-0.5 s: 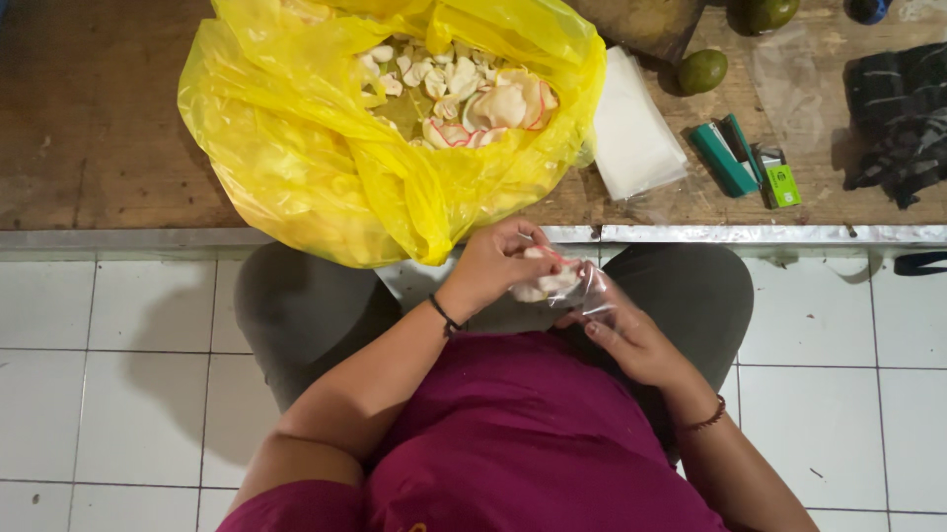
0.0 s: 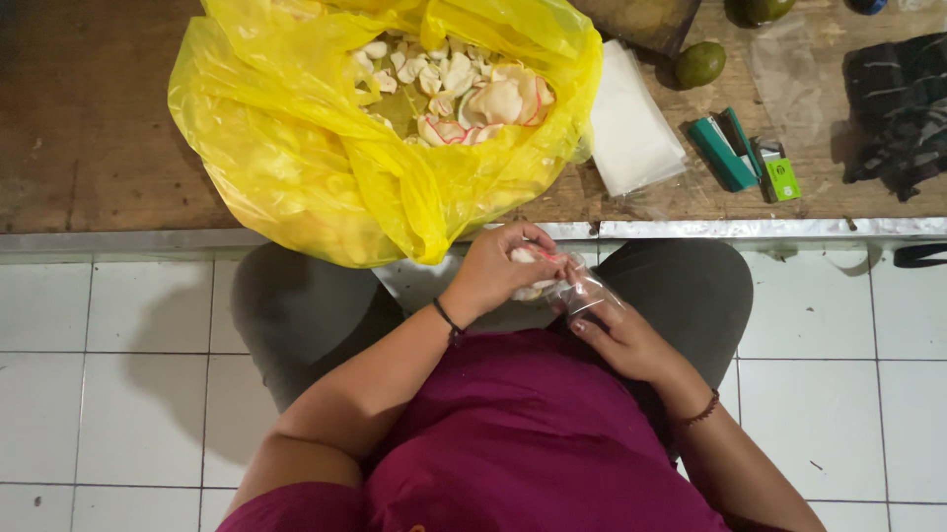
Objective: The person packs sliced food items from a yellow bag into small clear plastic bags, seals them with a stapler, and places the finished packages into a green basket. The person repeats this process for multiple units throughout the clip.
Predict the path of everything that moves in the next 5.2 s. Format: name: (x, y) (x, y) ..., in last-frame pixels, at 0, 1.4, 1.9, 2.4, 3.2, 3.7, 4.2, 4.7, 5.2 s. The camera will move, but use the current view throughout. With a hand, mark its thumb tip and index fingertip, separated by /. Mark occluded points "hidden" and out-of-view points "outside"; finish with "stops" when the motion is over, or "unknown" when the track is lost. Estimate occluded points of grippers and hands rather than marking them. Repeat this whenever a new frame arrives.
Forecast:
small clear plastic bag of crackers: (550, 276) (536, 274) (530, 267) (384, 123) (396, 133) (409, 144) (434, 151) (446, 150) (460, 158)
large white cracker slice: (502, 100) (502, 100) (502, 100) (502, 100) (592, 68) (601, 96) (535, 156) (495, 150) (516, 170)
left hand: (556, 272)/(550, 255) (545, 280)/(545, 246) (538, 265)/(543, 240) (399, 132)/(388, 93) (409, 133)/(401, 97) (422, 149)/(420, 112) (444, 158)/(448, 122) (457, 162)/(458, 125) (471, 168)/(474, 133)
right hand: (575, 326)/(561, 295) (573, 320)/(556, 280) (584, 319)/(563, 276) (602, 126)/(588, 95) (633, 97)/(641, 51) (651, 125)/(648, 91) (594, 167)/(590, 150) (591, 165)/(535, 157) (571, 193)/(567, 192)

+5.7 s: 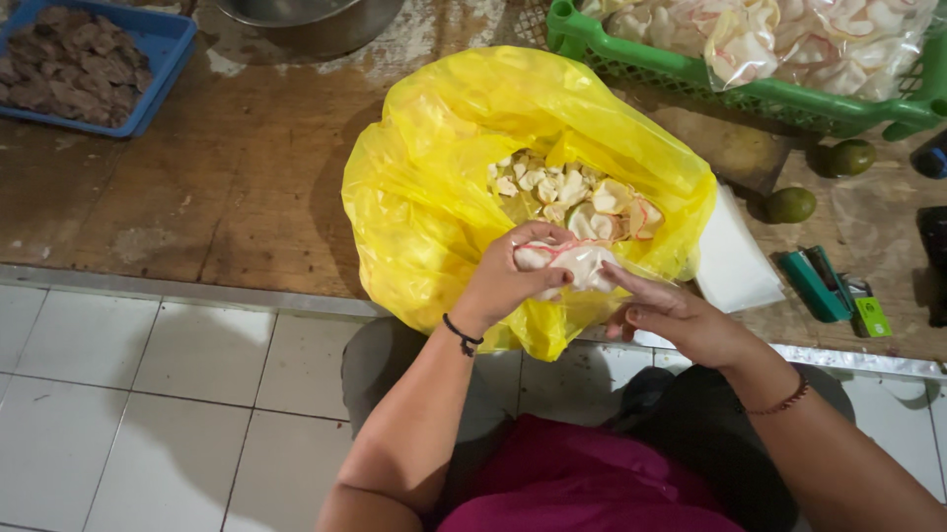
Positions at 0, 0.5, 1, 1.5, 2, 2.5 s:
small clear plastic bag of crackers: (553, 262) (549, 258) (555, 248) (554, 234) (546, 235) (542, 230)
large white cracker slice: (586, 265) (577, 259) (569, 247) (573, 233) (569, 235) (563, 224)
left hand: (568, 278)/(568, 240) (562, 272)/(557, 228) (551, 281)/(543, 213) (551, 270)/(542, 208) (542, 260)/(537, 218) (538, 249)/(533, 213)
right hand: (632, 319)/(607, 268) (639, 322)/(613, 274) (626, 303)/(605, 243) (631, 301)/(614, 234) (620, 295)/(584, 259) (616, 271)/(585, 250)

